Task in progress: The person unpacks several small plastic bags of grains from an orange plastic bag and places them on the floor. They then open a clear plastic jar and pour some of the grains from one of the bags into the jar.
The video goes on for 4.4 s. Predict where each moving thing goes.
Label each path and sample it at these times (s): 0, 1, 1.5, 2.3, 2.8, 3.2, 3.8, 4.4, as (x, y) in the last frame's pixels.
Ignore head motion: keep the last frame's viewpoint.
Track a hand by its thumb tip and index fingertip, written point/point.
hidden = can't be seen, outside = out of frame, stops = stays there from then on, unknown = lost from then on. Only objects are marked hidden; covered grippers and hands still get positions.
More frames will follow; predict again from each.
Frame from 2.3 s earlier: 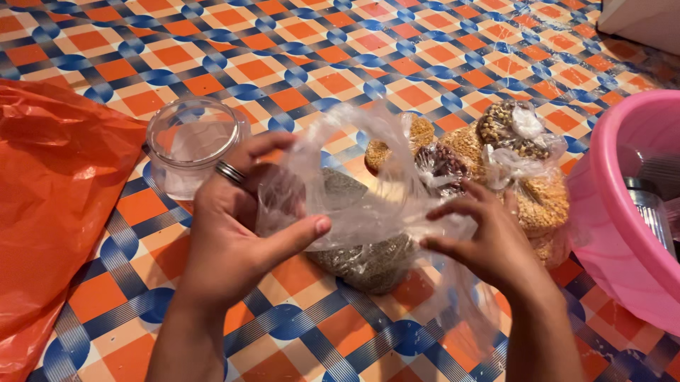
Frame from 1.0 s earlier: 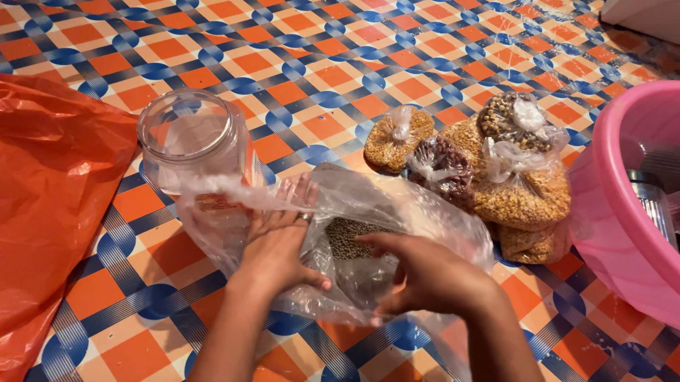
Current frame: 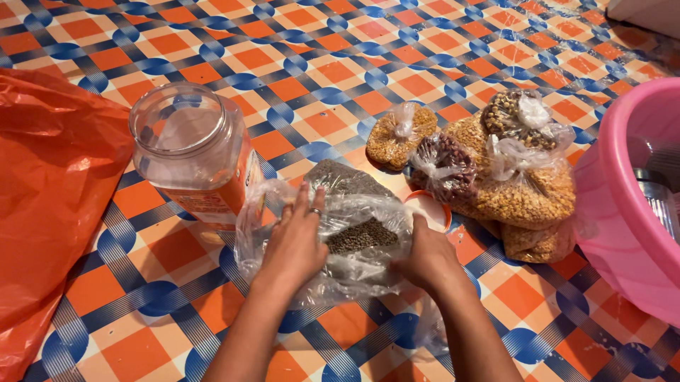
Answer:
clear plastic bag of green lentils: (345, 233) (342, 243) (347, 240) (342, 243) (354, 244) (355, 249) (354, 253) (350, 259)
left hand: (317, 242)/(320, 184) (322, 239)/(313, 191) (338, 268)/(311, 205) (297, 210)/(291, 216) (287, 195)/(294, 199) (330, 218)/(301, 203) (318, 197)/(318, 206) (310, 218)/(313, 212)
right hand: (391, 268)/(419, 217) (401, 275)/(401, 215) (362, 236)/(405, 225) (409, 211)/(398, 220) (416, 210)/(403, 213) (402, 234)/(433, 221) (396, 203)/(395, 215) (390, 214)/(423, 205)

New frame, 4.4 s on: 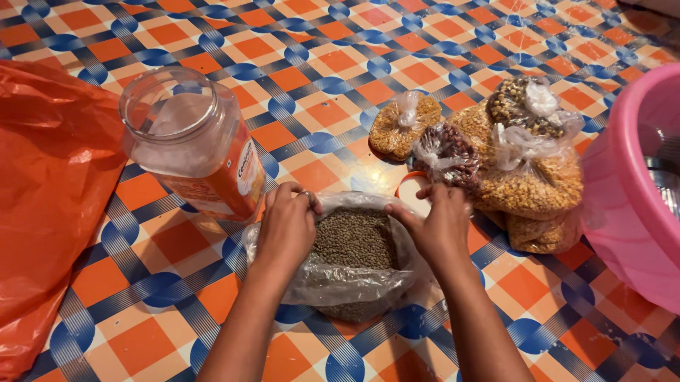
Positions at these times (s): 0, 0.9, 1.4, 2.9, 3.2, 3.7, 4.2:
clear plastic bag of green lentils: (351, 253) (352, 260) (350, 231) (349, 241) (352, 245) (353, 262) (352, 261)
left hand: (311, 211)/(314, 205) (337, 294)/(283, 224) (322, 261)/(288, 215) (302, 238)/(285, 217) (289, 231)/(291, 230) (293, 233)/(288, 216) (297, 253)/(301, 194)
right hand: (391, 208)/(424, 199) (385, 290)/(433, 266) (403, 257)/(412, 231) (405, 241)/(416, 233) (429, 232)/(416, 231) (429, 237)/(438, 227) (412, 258)/(416, 211)

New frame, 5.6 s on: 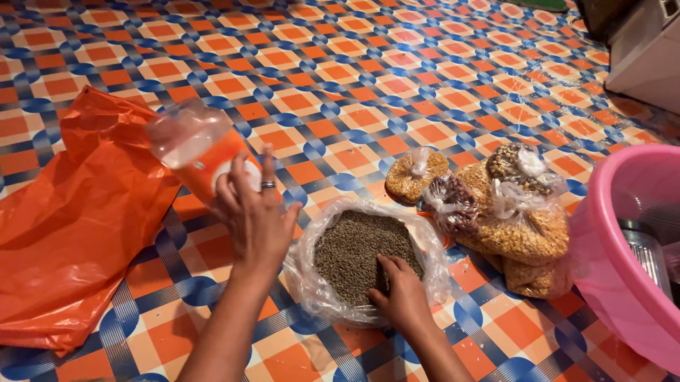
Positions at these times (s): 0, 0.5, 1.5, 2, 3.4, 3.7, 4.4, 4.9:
clear plastic jar with orange label: (207, 156) (215, 152) (247, 217) (272, 212) (306, 250) (308, 247) (302, 240) (301, 234)
left hand: (300, 208)/(270, 148) (244, 180)/(216, 152) (289, 234)/(276, 171) (293, 239)/(283, 165) (320, 280)/(311, 202) (328, 281)/(301, 197) (323, 279)/(289, 191) (317, 276)/(283, 188)
right hand: (372, 293)/(382, 255) (371, 291)/(379, 253) (369, 290)/(376, 251) (379, 262)/(397, 241) (432, 177)/(420, 196) (417, 171)/(405, 192) (417, 167)/(418, 205) (369, 236)/(376, 235)

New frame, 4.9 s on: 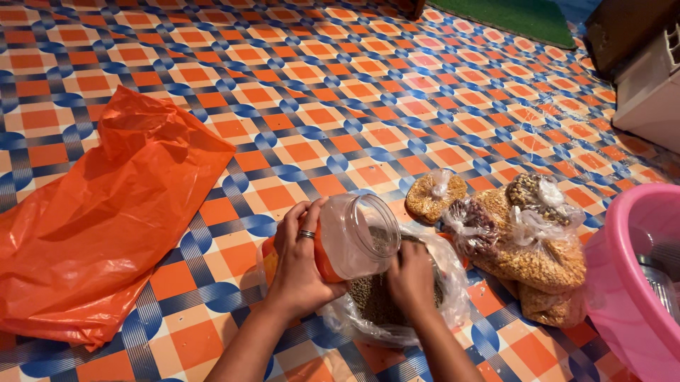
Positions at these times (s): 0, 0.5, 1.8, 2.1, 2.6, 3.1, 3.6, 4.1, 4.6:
right hand: (391, 251)/(397, 250) (404, 250)/(401, 268) (418, 188)/(420, 221) (451, 221)/(441, 243) (369, 279)/(378, 275) (446, 236)/(437, 248) (443, 158)/(434, 181) (408, 169)/(408, 202) (393, 240)/(388, 246)

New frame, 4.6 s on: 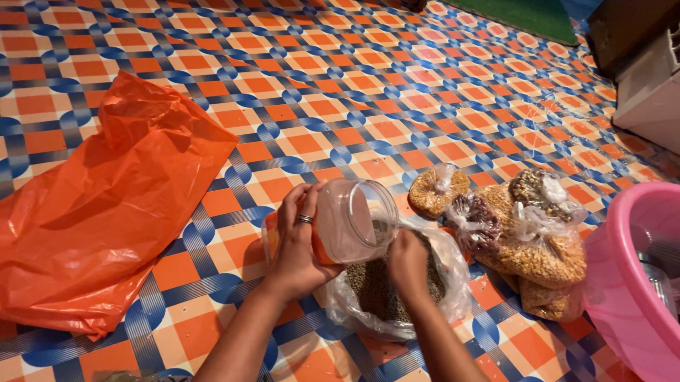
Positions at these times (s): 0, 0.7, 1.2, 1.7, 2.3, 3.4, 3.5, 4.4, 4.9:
left hand: (348, 264)/(319, 181) (349, 268)/(328, 182) (353, 272)/(340, 187) (355, 270)/(336, 184) (349, 266)/(330, 181) (352, 267)/(331, 181) (352, 268)/(331, 182) (353, 275)/(340, 188) (354, 274)/(336, 186)
right hand: (397, 231)/(391, 237) (406, 239)/(402, 262) (482, 184)/(479, 203) (434, 166)/(419, 188) (411, 224)/(410, 242) (384, 251)/(388, 264) (403, 241)/(398, 262) (430, 169)/(411, 197) (431, 178)/(427, 212)

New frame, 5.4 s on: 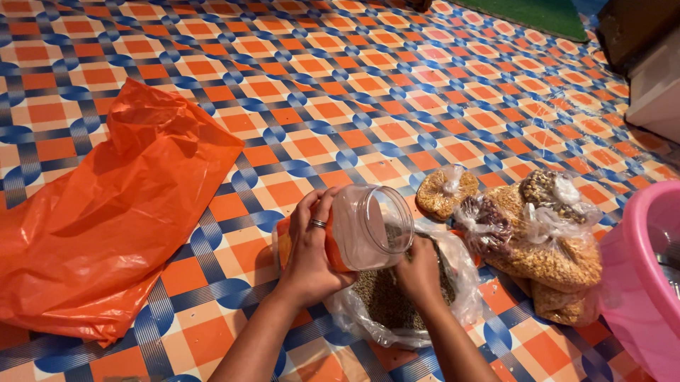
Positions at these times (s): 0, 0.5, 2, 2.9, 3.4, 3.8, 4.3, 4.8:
right hand: (394, 249)/(401, 244) (371, 270)/(384, 284) (444, 168)/(434, 201) (389, 294)/(391, 264) (408, 285)/(405, 251) (375, 257)/(385, 234) (372, 273)/(382, 267) (455, 229)/(437, 249)

